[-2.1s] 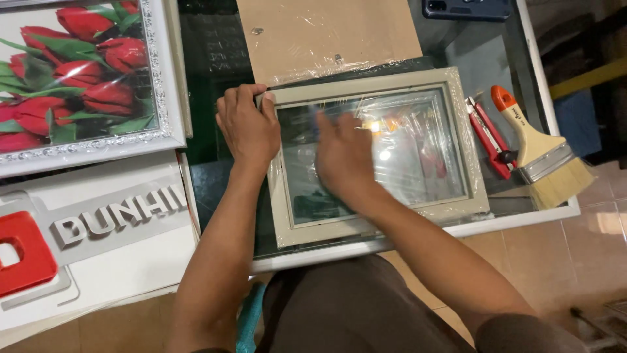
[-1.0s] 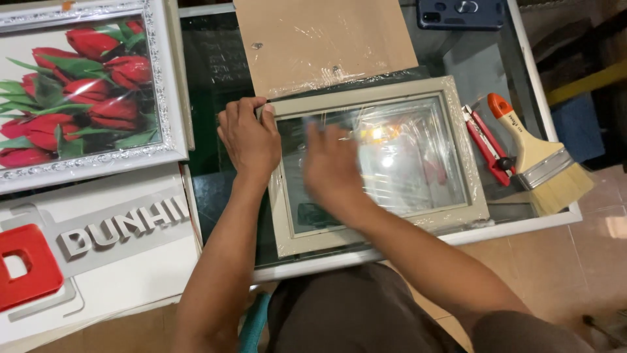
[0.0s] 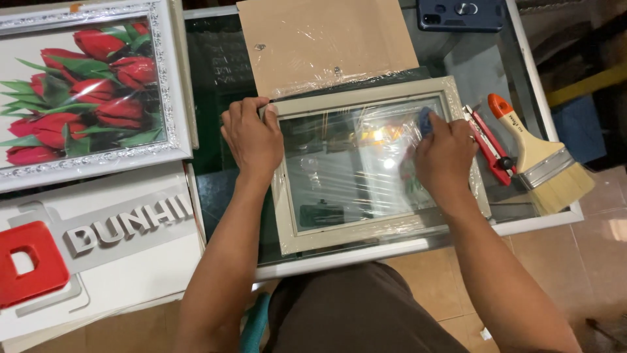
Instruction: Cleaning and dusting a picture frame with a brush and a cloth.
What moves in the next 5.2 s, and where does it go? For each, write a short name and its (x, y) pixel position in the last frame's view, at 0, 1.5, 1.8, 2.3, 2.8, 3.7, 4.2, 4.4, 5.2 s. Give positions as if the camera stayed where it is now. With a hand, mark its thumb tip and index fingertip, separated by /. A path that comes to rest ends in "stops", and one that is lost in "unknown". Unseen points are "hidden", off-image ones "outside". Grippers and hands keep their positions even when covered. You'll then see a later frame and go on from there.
blue cloth: (424, 121) (292, 142) (420, 112) (366, 121) (307, 135) (423, 109) (430, 109) (337, 119) (296, 137)
right hand: (428, 141)/(432, 120) (292, 173)/(290, 143) (421, 131)/(427, 111) (369, 121)/(378, 133) (320, 159)/(315, 135) (421, 131)/(428, 112) (430, 133)/(436, 112) (338, 153)/(336, 124) (308, 163)/(304, 140)

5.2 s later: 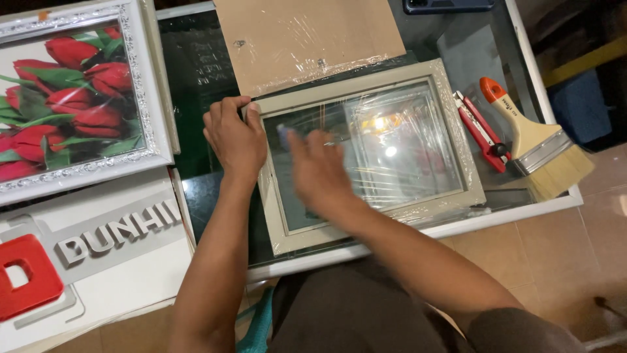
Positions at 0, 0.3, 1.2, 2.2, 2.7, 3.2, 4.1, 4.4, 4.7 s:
blue cloth: (283, 134) (424, 96) (275, 143) (421, 101) (385, 108) (277, 151) (273, 148) (380, 112) (412, 101)
right hand: (296, 161)/(292, 137) (422, 117)/(427, 97) (285, 171)/(278, 146) (420, 123)/(428, 98) (390, 129)/(391, 106) (280, 177)/(274, 148) (276, 177)/(270, 148) (384, 132)/(386, 108) (415, 124)/(421, 98)

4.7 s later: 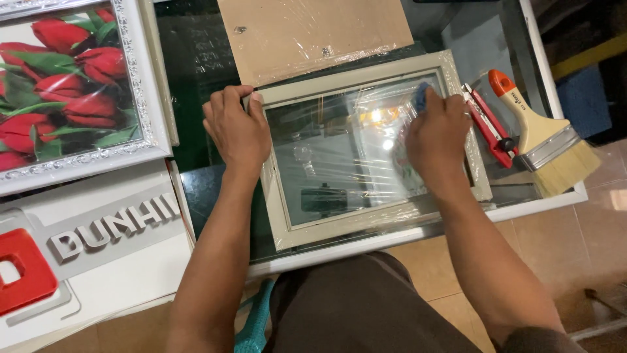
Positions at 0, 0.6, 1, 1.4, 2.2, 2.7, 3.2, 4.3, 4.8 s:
blue cloth: (420, 96) (383, 92) (299, 121) (301, 205) (364, 157) (311, 183) (292, 156) (421, 86) (309, 112)
right hand: (422, 120)/(429, 93) (391, 113)/(392, 87) (314, 136)/(299, 116) (321, 209)/(297, 209) (386, 170)/(363, 154) (337, 192)/(314, 182) (313, 171)/(289, 156) (422, 107)/(429, 81) (324, 132)/(309, 104)

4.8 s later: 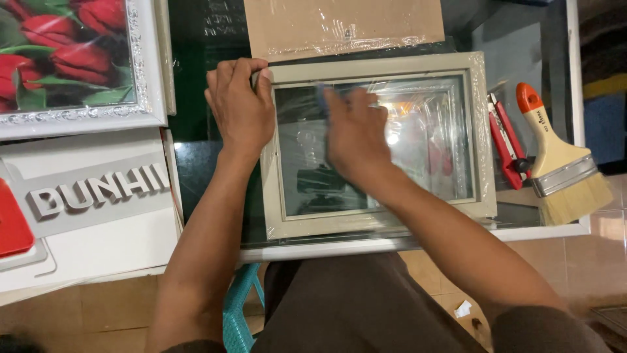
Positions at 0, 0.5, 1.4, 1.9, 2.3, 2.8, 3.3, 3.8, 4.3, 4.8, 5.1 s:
blue cloth: (322, 98) (431, 107) (467, 152) (291, 160) (421, 99) (388, 144) (322, 176) (310, 111) (458, 89) (412, 197) (277, 193)
right hand: (336, 123)/(323, 89) (416, 123)/(422, 98) (499, 161)/(473, 148) (315, 160)/(299, 150) (427, 113)/(431, 95) (399, 154)/(385, 133) (331, 178)/(314, 167) (322, 127)/(322, 97) (461, 102)/(465, 95) (427, 205)/(398, 205) (306, 177)/(295, 175)

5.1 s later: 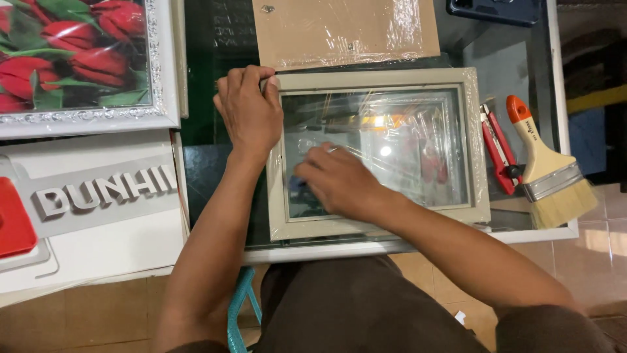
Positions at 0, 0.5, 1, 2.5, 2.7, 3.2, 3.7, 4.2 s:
blue cloth: (297, 183) (306, 116) (416, 87) (534, 78) stops
wide paintbrush with orange-tipped handle: (545, 165) (545, 165) (545, 165) (619, 132) (463, 91) (512, 83) (486, 81) (530, 145)
right hand: (312, 178)/(301, 175) (315, 132)/(316, 120) (402, 107)/(412, 87) (578, 101)/(598, 95) (472, 72)/(469, 72) (515, 78)/(506, 74) (471, 79)/(475, 53) (526, 141)/(523, 124)

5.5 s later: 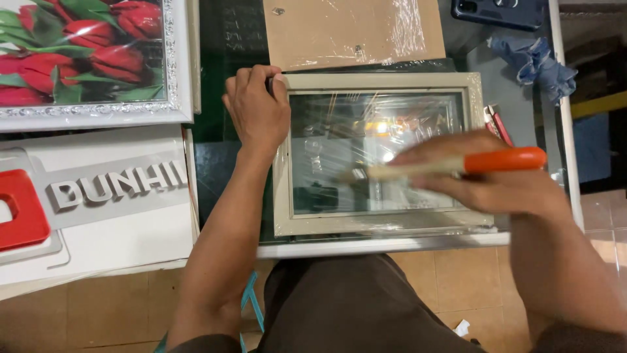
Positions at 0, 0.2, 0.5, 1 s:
wide paintbrush with orange-tipped handle: (421, 169) (342, 149) (379, 199) (526, 167)
left hand: (276, 81)/(278, 76) (272, 80)/(280, 73) (265, 67)/(264, 50) (7, 199)/(14, 214)
right hand: (412, 183)/(390, 170) (328, 146)/(321, 151) (366, 215)/(345, 193) (525, 161)/(521, 150)

